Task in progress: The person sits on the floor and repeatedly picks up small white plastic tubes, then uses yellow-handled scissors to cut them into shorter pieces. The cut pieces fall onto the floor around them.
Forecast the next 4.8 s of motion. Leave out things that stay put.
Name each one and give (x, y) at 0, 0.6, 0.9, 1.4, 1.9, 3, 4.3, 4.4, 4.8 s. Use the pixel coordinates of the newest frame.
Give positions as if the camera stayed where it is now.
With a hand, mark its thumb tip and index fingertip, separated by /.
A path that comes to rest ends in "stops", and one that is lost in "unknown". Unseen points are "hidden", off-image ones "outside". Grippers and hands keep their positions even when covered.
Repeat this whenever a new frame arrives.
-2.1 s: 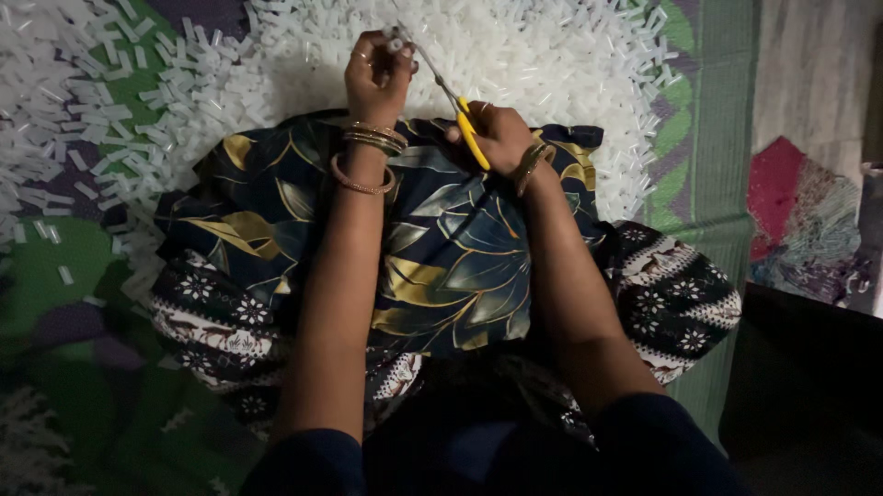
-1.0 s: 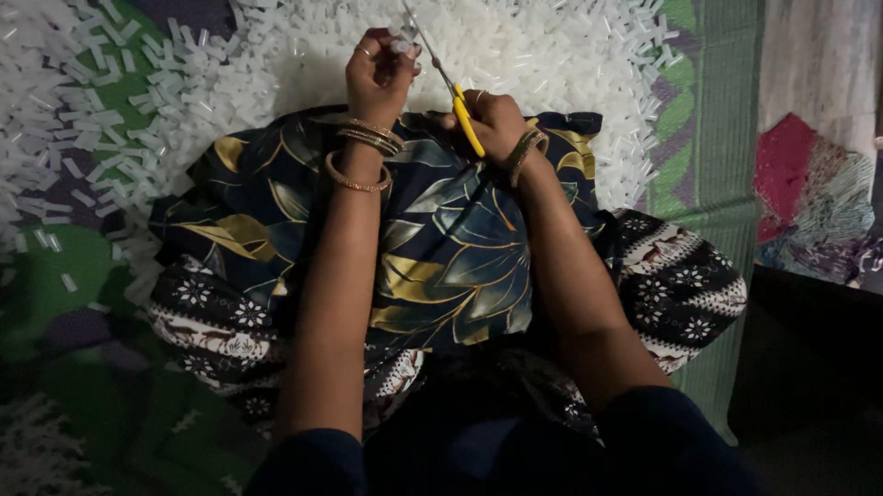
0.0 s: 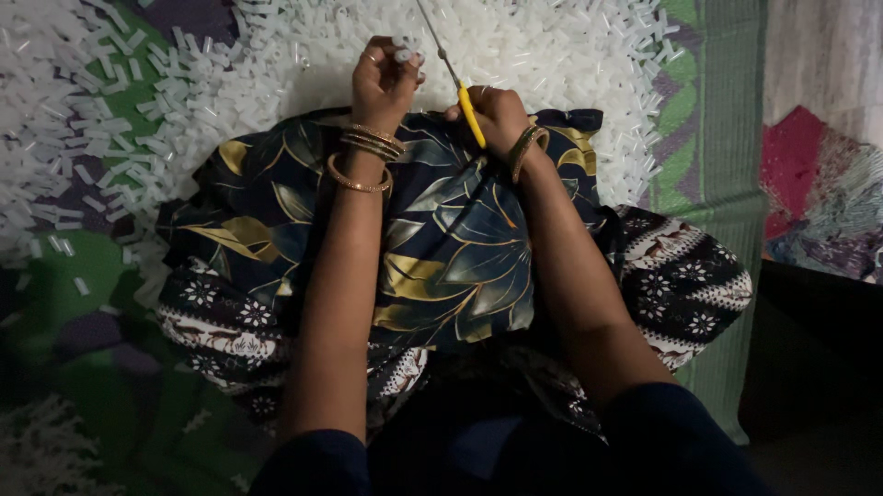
yellow-handled scissors: (453, 72) (509, 53) (504, 51) (442, 84) (436, 104) (444, 91) (453, 79) stops
bunch of white plastic tubes: (406, 54) (470, 75) (462, 79) (365, 37) (350, 34) (390, 38) (417, 39) stops
left hand: (416, 56)/(407, 44) (447, 89)/(455, 68) (443, 93)/(444, 81) (367, 38)/(357, 29) (346, 32)/(337, 24) (389, 36)/(384, 27) (417, 58)/(413, 32) (416, 56)/(411, 32) (415, 55)/(406, 33)
right hand: (455, 111)/(458, 112) (472, 77)/(475, 65) (471, 85)/(469, 66) (449, 117)/(448, 126) (448, 138)/(457, 134) (442, 125)/(453, 116) (448, 111)/(459, 108) (449, 112)/(463, 108) (448, 114)/(460, 115)

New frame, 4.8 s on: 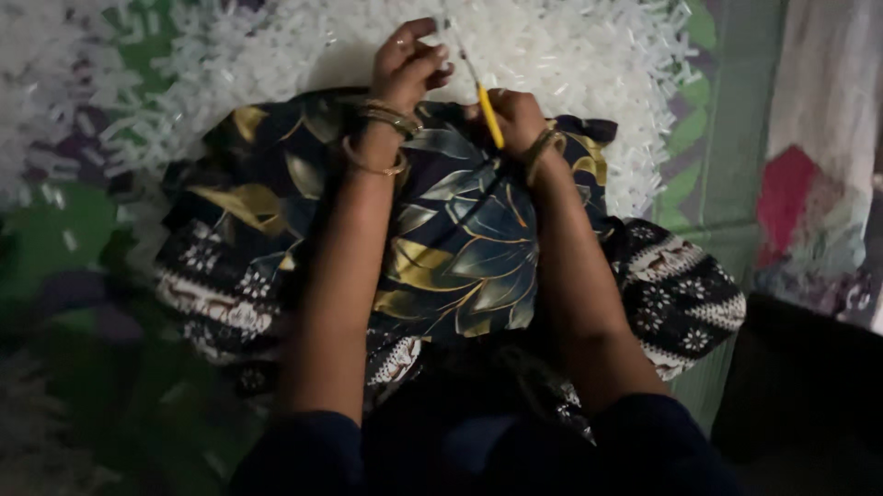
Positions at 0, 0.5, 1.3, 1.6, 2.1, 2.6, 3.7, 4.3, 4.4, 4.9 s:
yellow-handled scissors: (475, 79) (484, 61) (493, 62) (495, 60) (488, 52) (481, 58) (463, 91) (465, 80) stops
bunch of white plastic tubes: hidden hidden hidden hidden outside (173, 28) outside outside stops
left hand: (441, 49)/(434, 26) (235, 132)/(276, 73) outside outside outside (188, 21)/(165, 24) outside (419, 14)/outside (419, 16)/outside (418, 13)/outside
right hand: (468, 111)/(478, 114) (478, 93)/(484, 109) (485, 95)/(488, 101) (487, 93)/(491, 107) (483, 84)/(485, 104) (472, 89)/(474, 108) (469, 120)/(473, 130) (467, 114)/(471, 123) stops

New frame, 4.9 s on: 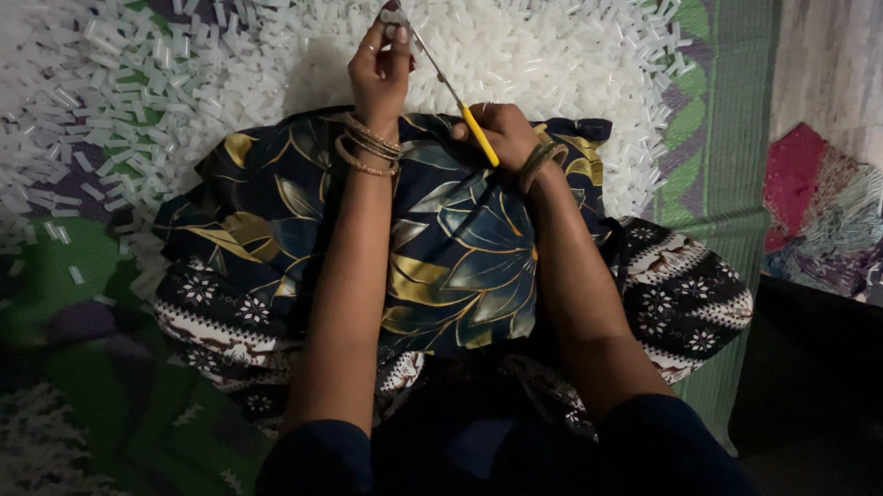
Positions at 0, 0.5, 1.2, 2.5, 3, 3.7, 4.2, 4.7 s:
yellow-handled scissors: (455, 96) (458, 91) (461, 89) (508, 53) (481, 59) (456, 106) (453, 93) (454, 91)
bunch of white plastic tubes: (393, 21) (407, 27) (414, 32) (477, 79) (423, 62) (373, 34) (404, 45) (404, 40)
left hand: (403, 34)/(405, 18) (414, 39)/(408, 12) (418, 45)/(412, 16) (477, 97)/(458, 51) (436, 62)/(434, 48) (380, 39)/(371, 26) (413, 47)/(400, 43) (412, 45)/(402, 36)
right hand: (455, 131)/(462, 130) (456, 125)/(464, 130) (459, 120)/(467, 129) (478, 93)/(484, 85) (461, 106)/(465, 90) (456, 145)/(472, 132) (457, 134)/(474, 121) (453, 130)/(469, 116)

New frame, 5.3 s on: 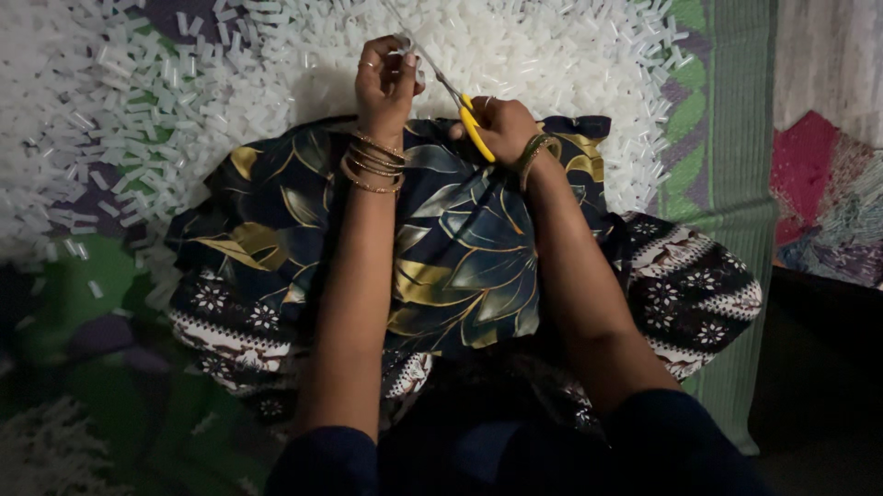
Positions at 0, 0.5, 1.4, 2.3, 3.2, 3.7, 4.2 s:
yellow-handled scissors: (454, 92) (459, 88) (473, 75) (486, 72) (503, 63) (485, 73) (457, 105)
bunch of white plastic tubes: (406, 48) (422, 62) (390, 68) hidden hidden hidden hidden
bunch of white plastic tubes: hidden hidden hidden hidden (465, 97) (410, 36) (357, 7)
left hand: (412, 53)/(403, 44) (424, 64)/(424, 52) (386, 63)/(383, 54) (157, 101)/(137, 66) (453, 86)/(440, 45) (424, 41)/(408, 16) (360, 24)/(346, 1)
right hand: (458, 128)/(471, 122) (453, 125)/(473, 115) (469, 107)/(473, 118) (481, 100)/(484, 111) (470, 108)/(476, 87) (487, 96)/(469, 102) (468, 132)/(478, 155)

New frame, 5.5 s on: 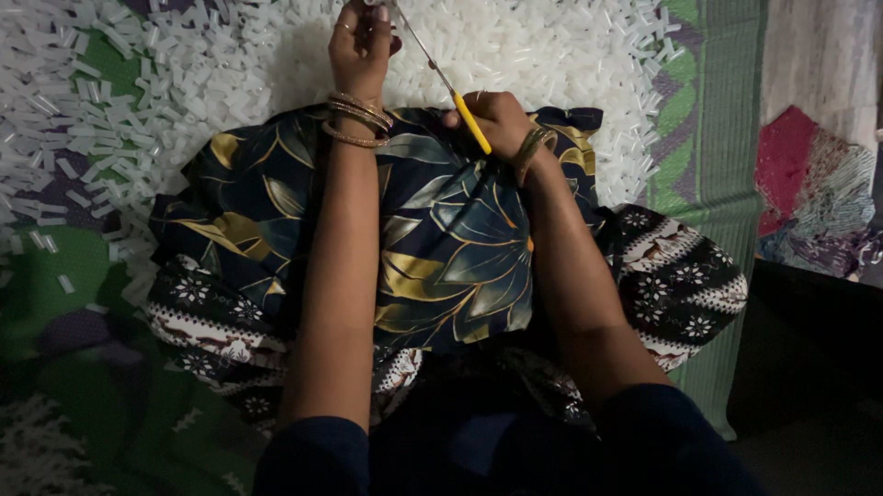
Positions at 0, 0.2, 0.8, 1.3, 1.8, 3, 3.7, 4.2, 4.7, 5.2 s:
yellow-handled scissors: (446, 83) (446, 83) (447, 77) (453, 71) (463, 64) (447, 80) (448, 85) (447, 82) (452, 76) (456, 73)
bunch of white plastic tubes: (378, 6) (381, 5) (388, 9) (408, 15) (415, 24) (363, 20) (394, 33) (400, 30) (415, 37) (417, 38)
left hand: (383, 14)/(380, 3) (384, 16)/(381, 4) (392, 19)/(391, 5) (410, 28)/(406, 9) (420, 36)/(410, 12) (360, 23)/(352, 12) (389, 30)/(385, 23) (394, 27)/(390, 24) (410, 34)/(406, 34) (415, 36)/(410, 32)
right hand: (447, 118)/(453, 116) (450, 118)/(454, 118) (447, 109)/(461, 110) (449, 107)/(459, 105) (451, 103)/(460, 103) (449, 119)/(466, 101) (448, 121)/(465, 112) (452, 116)/(466, 112) (448, 116)/(466, 108) (452, 111)/(468, 104)

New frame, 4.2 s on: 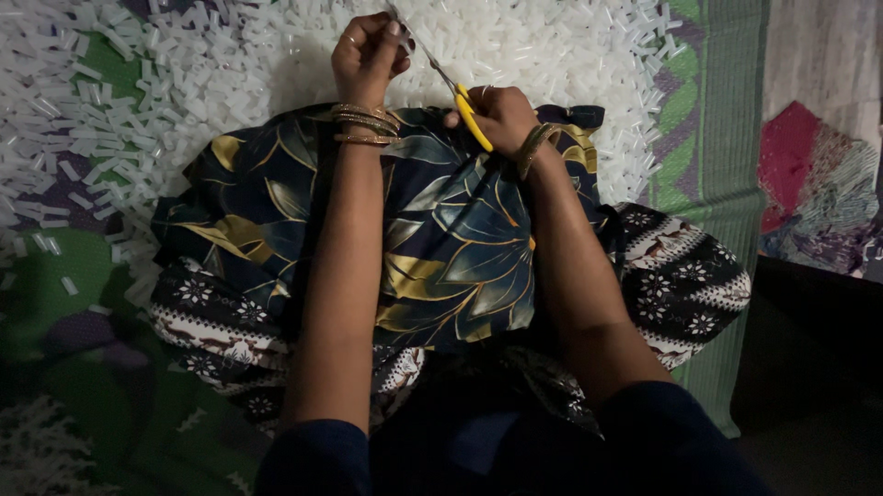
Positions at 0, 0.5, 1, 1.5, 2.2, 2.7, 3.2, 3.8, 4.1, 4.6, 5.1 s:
yellow-handled scissors: (447, 80) (452, 74) (456, 71) (455, 70) (466, 47) (462, 51) (457, 65) (456, 67) (443, 73) (426, 120) (440, 131)
bunch of white plastic tubes: (399, 28) (414, 34) (417, 36) (417, 37) hidden hidden hidden hidden hidden hidden hidden
bunch of white plastic tubes: hidden hidden hidden hidden hidden hidden hidden outside (316, 12) (326, 81) (320, 117)
left hand: (393, 25)/(389, 21) (409, 32)/(405, 31) (415, 33)/(409, 29) (414, 35)/(411, 33) (275, 57)/(277, 55) (74, 76)/(67, 64) outside outside (329, 14)/outside (341, 68)/(318, 57) (314, 113)/(302, 106)
right hand: (452, 115)/(466, 110) (448, 115)/(466, 106) (453, 110)/(468, 102) (452, 106)/(471, 103) (464, 85)/(465, 93) (459, 86)/(463, 93) (451, 102)/(460, 105) (450, 105)/(465, 108) (440, 120)/(458, 111) (435, 157)/(452, 139) (431, 166)/(455, 129)

